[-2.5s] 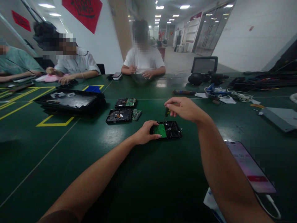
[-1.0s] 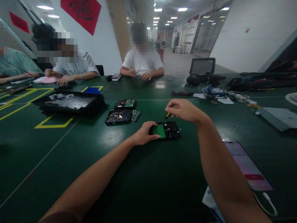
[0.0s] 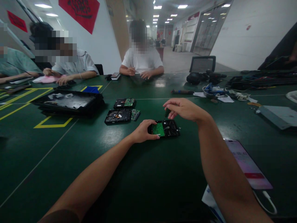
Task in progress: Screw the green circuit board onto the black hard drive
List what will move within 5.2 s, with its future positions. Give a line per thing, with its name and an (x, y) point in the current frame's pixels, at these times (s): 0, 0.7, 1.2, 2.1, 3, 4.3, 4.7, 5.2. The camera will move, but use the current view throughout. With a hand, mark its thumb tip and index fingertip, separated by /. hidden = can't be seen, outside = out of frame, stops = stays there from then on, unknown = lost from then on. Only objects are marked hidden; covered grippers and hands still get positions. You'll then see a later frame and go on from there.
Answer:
black and yellow screwdriver: (167, 113) (164, 110) (164, 110) (163, 112) (163, 111) stops
right hand: (166, 106)/(163, 108) (165, 101)/(162, 104) (164, 100)/(162, 104) (162, 103)/(164, 105) (163, 101)/(160, 104) (161, 100)/(163, 100) (161, 103)/(163, 100) (163, 105)/(162, 99)

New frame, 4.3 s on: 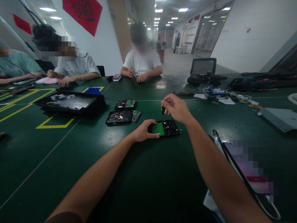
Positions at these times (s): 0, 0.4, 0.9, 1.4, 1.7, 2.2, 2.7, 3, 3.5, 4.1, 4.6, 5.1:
right hand: (162, 102)/(164, 102) (162, 105)/(164, 102) (164, 107)/(163, 101) (162, 107)/(164, 103) (163, 107)/(165, 102) (162, 108)/(165, 103) (163, 107)/(165, 103) (164, 108)/(163, 103) (164, 107)/(164, 102) stops

